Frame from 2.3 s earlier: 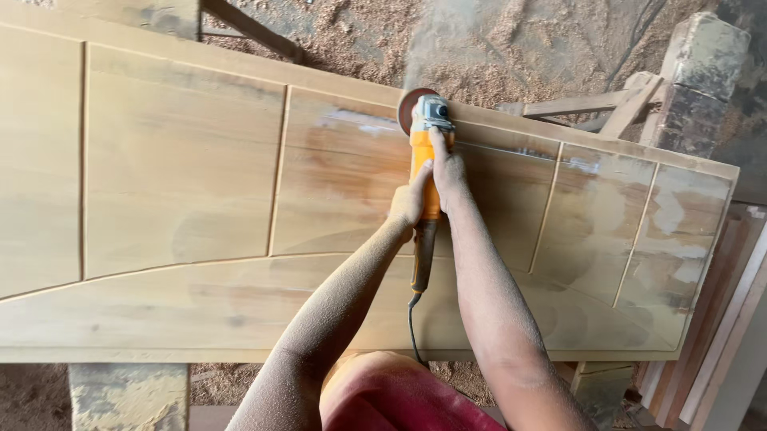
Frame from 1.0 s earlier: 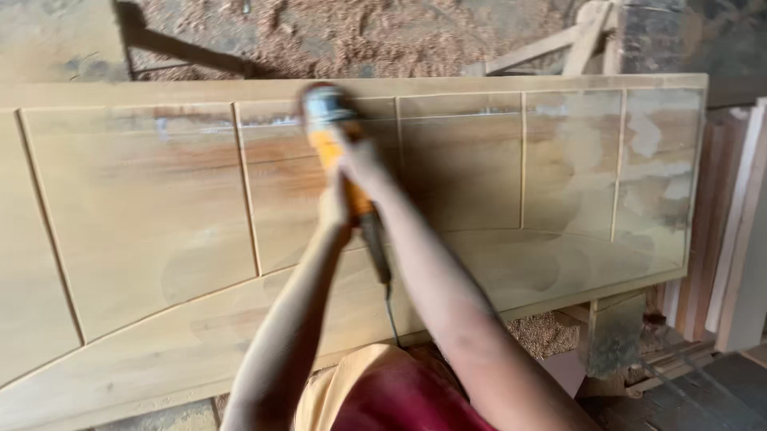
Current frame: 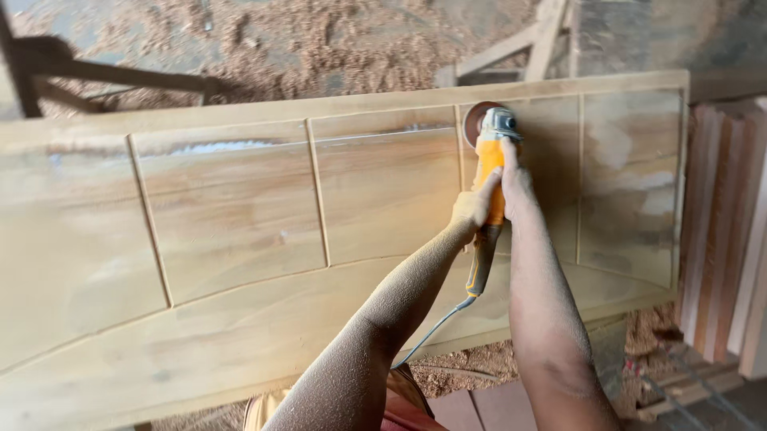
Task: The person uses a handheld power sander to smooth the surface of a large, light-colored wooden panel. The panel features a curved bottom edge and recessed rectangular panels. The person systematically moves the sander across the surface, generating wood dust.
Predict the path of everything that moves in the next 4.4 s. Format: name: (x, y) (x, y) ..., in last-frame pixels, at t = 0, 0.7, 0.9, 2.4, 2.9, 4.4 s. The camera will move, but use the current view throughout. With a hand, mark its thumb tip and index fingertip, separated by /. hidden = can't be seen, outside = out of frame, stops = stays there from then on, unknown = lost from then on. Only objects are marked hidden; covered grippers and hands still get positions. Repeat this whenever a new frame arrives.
orange handheld power sander: (490, 182) (348, 170) (304, 169) (389, 200) (283, 194) (385, 235)
left hand: (496, 173)/(482, 198) (341, 160)/(360, 180) (293, 163)/(322, 186) (386, 198)/(390, 218) (272, 190)/(305, 210) (382, 236)/(388, 255)
right hand: (507, 141)/(489, 161) (343, 124)/(348, 145) (291, 126)/(301, 143) (393, 164)/(385, 181) (264, 154)/(281, 170) (372, 224)/(371, 222)

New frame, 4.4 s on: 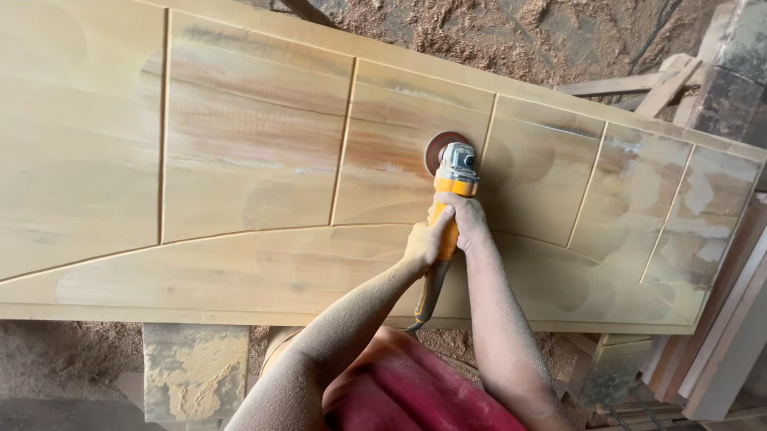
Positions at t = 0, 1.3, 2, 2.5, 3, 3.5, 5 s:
orange handheld power sander: (448, 213) (432, 203) (272, 144) (471, 169) (429, 147) (331, 110) (293, 118)
left hand: (449, 212)/(442, 233) (429, 201)/(423, 218) (255, 146)/(290, 155) (477, 162)/(460, 184) (430, 139)/(422, 166) (324, 101)/(348, 134) (281, 112)/(314, 141)
right hand: (441, 199)/(438, 198) (420, 182)/(419, 183) (239, 136)/(251, 135) (468, 143)/(463, 145) (419, 126)/(417, 130) (308, 84)/(313, 90) (263, 98)/(273, 100)

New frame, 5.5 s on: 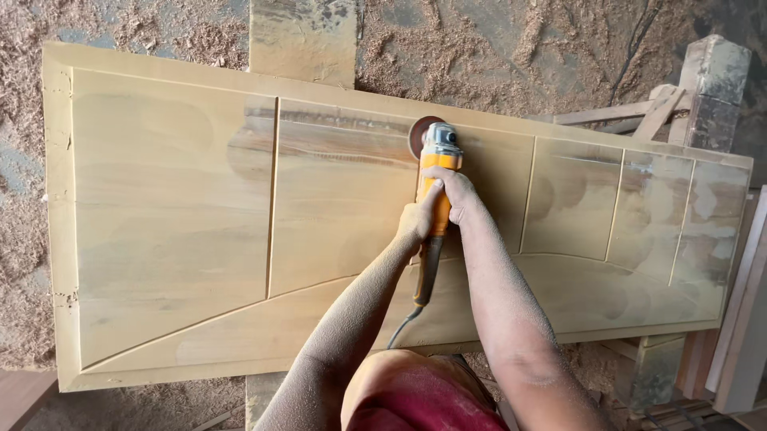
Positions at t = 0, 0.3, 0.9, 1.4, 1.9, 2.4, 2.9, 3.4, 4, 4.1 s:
orange handheld power sander: (437, 193) (439, 180) (389, 164) (305, 163) (353, 194) (401, 213) (288, 183) (414, 192) (332, 158) (319, 156)
left hand: (438, 185)/(433, 209) (442, 172)/(432, 195) (390, 154)/(397, 181) (295, 163)/(325, 183) (346, 189)/(363, 214) (400, 203)/(402, 227) (278, 180)/(306, 177) (412, 184)/(415, 208) (325, 151)/(345, 176) (313, 149)/(336, 174)
right hand: (428, 172)/(426, 173) (430, 159)/(428, 163) (375, 142)/(376, 145) (278, 154)/(286, 155) (332, 178)/(336, 176) (389, 192)/(388, 195) (269, 173)/(279, 171) (401, 172)/(399, 176) (309, 139)/(313, 143) (296, 138)/(302, 141)

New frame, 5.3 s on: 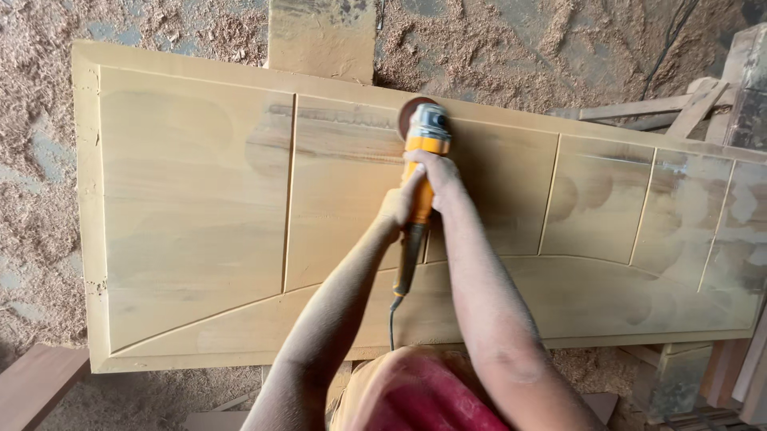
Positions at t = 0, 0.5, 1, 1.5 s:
orange handheld power sander: (421, 177) (398, 203) (419, 199) (290, 203)
left hand: (420, 169)/(425, 199) (393, 201)/(411, 212) (417, 193)/(418, 222) (282, 206)/(313, 212)
right hand: (409, 154)/(410, 157) (379, 194)/(382, 193) (408, 180)/(407, 182) (265, 198)/(274, 195)

